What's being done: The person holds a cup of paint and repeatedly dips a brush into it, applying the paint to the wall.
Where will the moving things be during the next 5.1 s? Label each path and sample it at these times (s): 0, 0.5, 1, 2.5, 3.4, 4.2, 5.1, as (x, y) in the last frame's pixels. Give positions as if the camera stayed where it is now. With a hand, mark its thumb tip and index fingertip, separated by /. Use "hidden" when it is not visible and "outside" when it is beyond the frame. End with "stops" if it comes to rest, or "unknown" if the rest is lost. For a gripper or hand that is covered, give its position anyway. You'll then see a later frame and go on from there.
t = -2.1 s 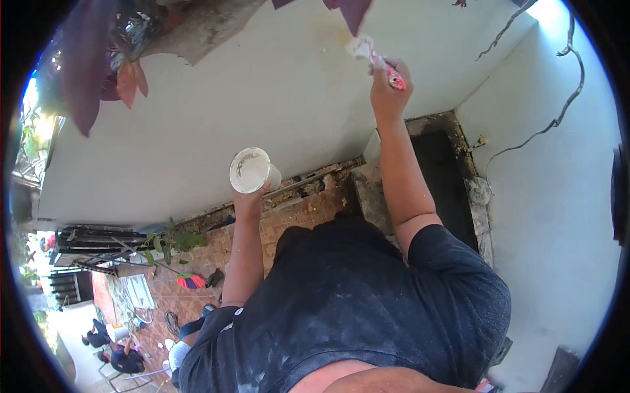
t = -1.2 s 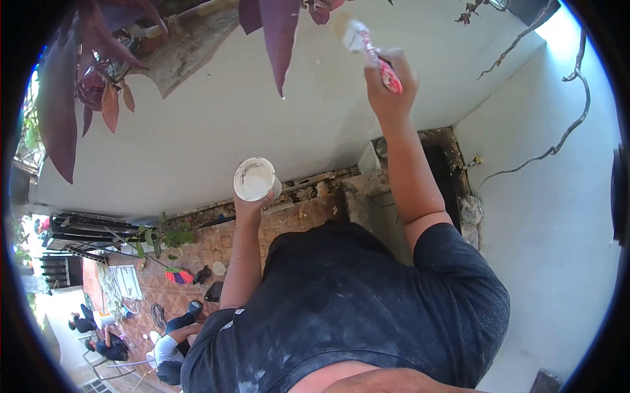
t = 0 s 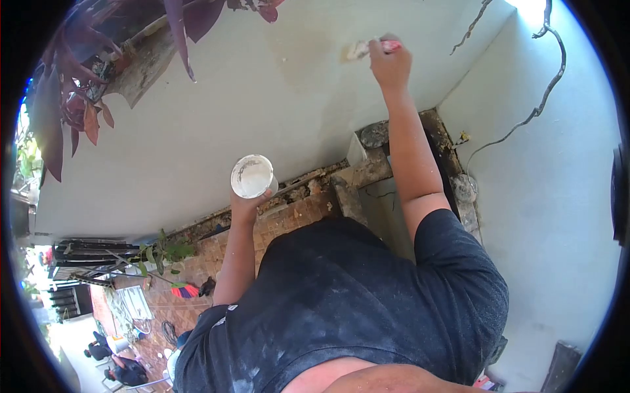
paintbrush with red handle: (368, 48) (350, 55) (355, 95) (351, 72) (345, 72) (282, 154) (270, 176)
right hand: (372, 39)/(377, 45) (360, 57)/(365, 61) (359, 88)/(362, 90) (352, 86)/(344, 91) (350, 96)/(350, 86) (326, 151)/(309, 143) (280, 155)/(281, 155)

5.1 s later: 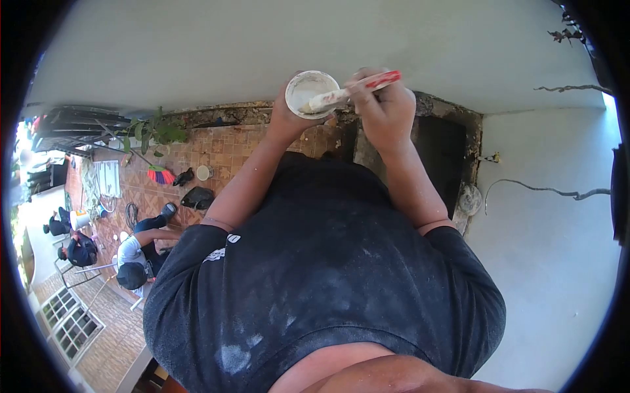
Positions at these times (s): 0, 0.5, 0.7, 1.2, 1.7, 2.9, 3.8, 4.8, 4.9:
white plastic paint cup: (312, 94) (314, 79) (315, 67) (305, 70) (291, 77) (296, 85) (303, 79) (289, 78) (275, 78)
paintbrush with red handle: (345, 93) (369, 82) (389, 76) (500, 23) (449, 41) (431, 63) (495, 32) (401, 98) (390, 99)
left hand: (330, 115)/(308, 76) (334, 103)/(310, 61) (336, 91)/(314, 52) (326, 89)/(302, 56) (309, 96)/(289, 66) (314, 103)/(293, 68) (320, 99)/(300, 63) (311, 100)/(290, 62) (295, 99)/(271, 63)
right hand: (371, 77)/(369, 77) (400, 86)/(391, 95) (414, 95)/(405, 99) (504, 47)/(495, 45) (466, 59)/(463, 60) (443, 68)/(441, 70) (505, 60)/(502, 59) (413, 97)/(410, 99) (407, 99)/(400, 102)

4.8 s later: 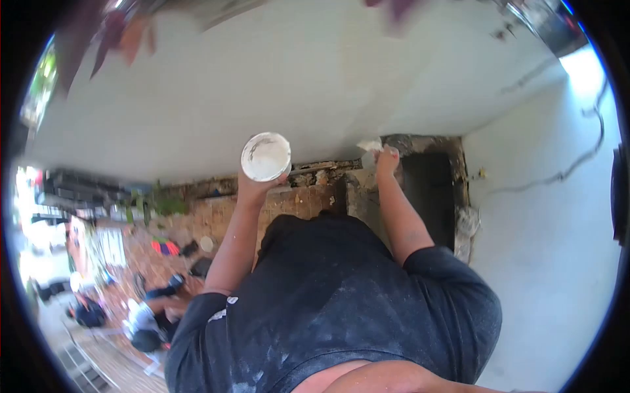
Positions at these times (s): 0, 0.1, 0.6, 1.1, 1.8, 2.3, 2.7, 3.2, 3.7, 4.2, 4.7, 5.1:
white plastic paint cup: (266, 157) (255, 159) (184, 200) (168, 206) (168, 196) (166, 201) (178, 202) (188, 205) (175, 193) (200, 165) (231, 139) (241, 122)
paintbrush with red handle: (376, 147) (365, 151) (358, 109) (342, 85) (346, 64) (332, 72) (209, 178) (170, 206) (211, 184) (242, 173) (292, 151) (347, 119)
left hand: (287, 174)/(265, 141) (273, 175)/(249, 145) (203, 207)/(182, 191) (182, 211)/(164, 197) (182, 206)/(166, 186) (180, 210)/(164, 190) (191, 216)/(176, 189) (201, 223)/(187, 189) (188, 212)/(177, 177) (209, 187)/(204, 144) (235, 165)/(237, 118) (246, 147)/(246, 104)
right hand: (387, 143)/(384, 146) (381, 147)/(375, 151) (370, 112)/(366, 108) (350, 91)/(348, 83) (366, 69)/(361, 63) (344, 83)/(338, 77) (221, 160)/(218, 161) (167, 192)/(175, 196) (232, 178)/(231, 178) (256, 187)/(266, 184) (311, 164)/(323, 162) (357, 144)/(349, 148)

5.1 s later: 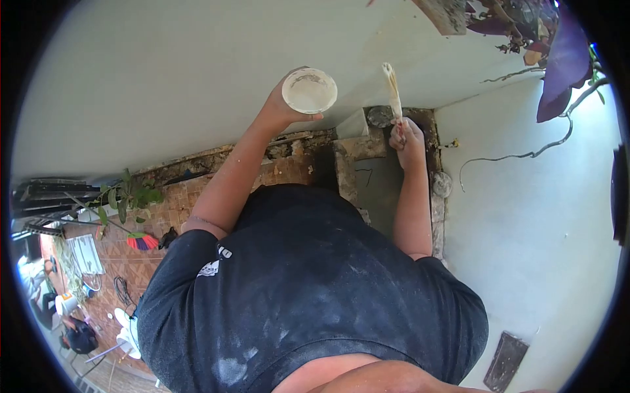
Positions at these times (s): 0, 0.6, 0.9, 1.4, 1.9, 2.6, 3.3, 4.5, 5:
white plastic paint cup: (309, 90) (258, 107) (252, 119) (254, 127) (260, 128) (259, 129) (261, 130) (277, 115) (286, 106)
paintbrush with red handle: (395, 98) (399, 62) (358, 91) (411, 57) (360, 83) (351, 97) (352, 96) (359, 89) (334, 103)
left hand: (322, 117)/(310, 73) (279, 120)/(255, 93) (273, 131)/(250, 104) (276, 139)/(251, 114) (282, 141)/(258, 115) (280, 142)/(257, 117) (282, 145)/(260, 119) (298, 131)/(271, 98) (305, 123)/(281, 89)
right hand: (404, 120)/(394, 123) (398, 83)/(401, 77) (363, 99)/(366, 97) (404, 77)/(403, 72) (363, 90)/(364, 95) (355, 100)/(357, 107) (361, 102)/(354, 103) (389, 110)/(384, 93) (380, 111)/(368, 100)

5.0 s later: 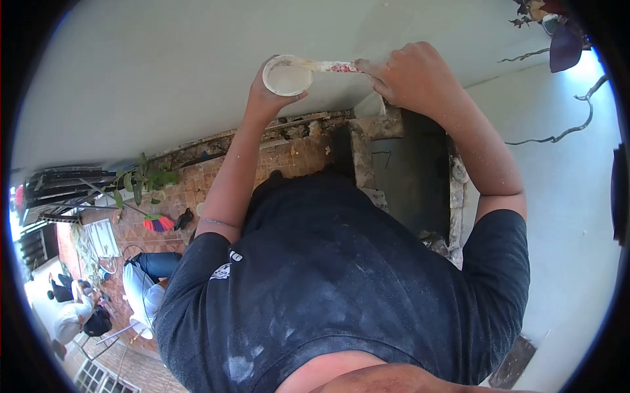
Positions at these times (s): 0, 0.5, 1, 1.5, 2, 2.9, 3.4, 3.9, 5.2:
white plastic paint cup: (287, 76) (279, 68) (271, 78) (292, 97) (318, 75) (325, 85) (332, 93) (328, 102) (359, 104)
paintbrush with red handle: (332, 67) (338, 74) (421, 60) (410, 38) (382, 71) (376, 91) (392, 47) (368, 68) (404, 97)
left hand: (307, 92)/(282, 60) (294, 87)/(277, 52) (286, 98)/(268, 62) (309, 115)/(288, 82) (336, 95)/(312, 60) (342, 100)/(319, 71) (350, 108)/(326, 78) (347, 117)/(323, 89) (372, 121)/(356, 86)
right hand: (381, 73)/(368, 63) (381, 69)/(366, 59) (416, 86)/(407, 82) (417, 47)/(411, 53) (385, 70)/(383, 78) (380, 85)/(378, 90) (398, 66)/(392, 68) (367, 79)/(363, 82) (424, 80)/(415, 86)

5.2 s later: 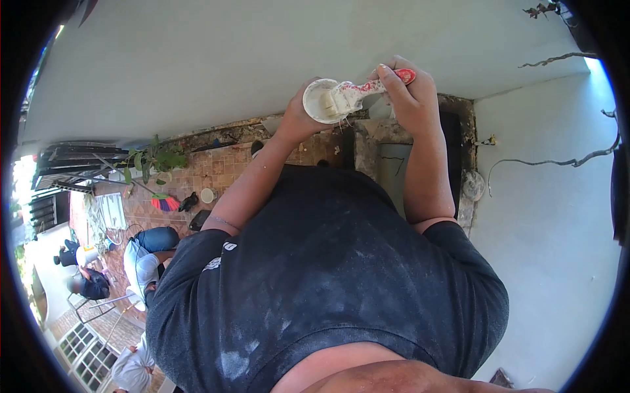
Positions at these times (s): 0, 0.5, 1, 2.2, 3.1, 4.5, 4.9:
white plastic paint cup: (326, 101) (327, 88) (327, 60) (242, 103) (244, 109) (253, 110) (251, 112)
paintbrush with red handle: (358, 91) (369, 79) (388, 69) (381, 36) (359, 57) (355, 35) (355, 61)
left hand: (340, 121)/(325, 81) (344, 110)/(326, 67) (350, 82)/(327, 44) (258, 114)/(234, 88) (260, 122)/(236, 92) (267, 122)/(244, 93) (265, 127)/(243, 97)
right hand: (384, 68)/(376, 78) (416, 58)/(401, 64) (430, 78)/(419, 76) (382, 60)/(373, 60) (358, 72)/(360, 71) (360, 61)/(362, 57) (360, 74)/(359, 74)

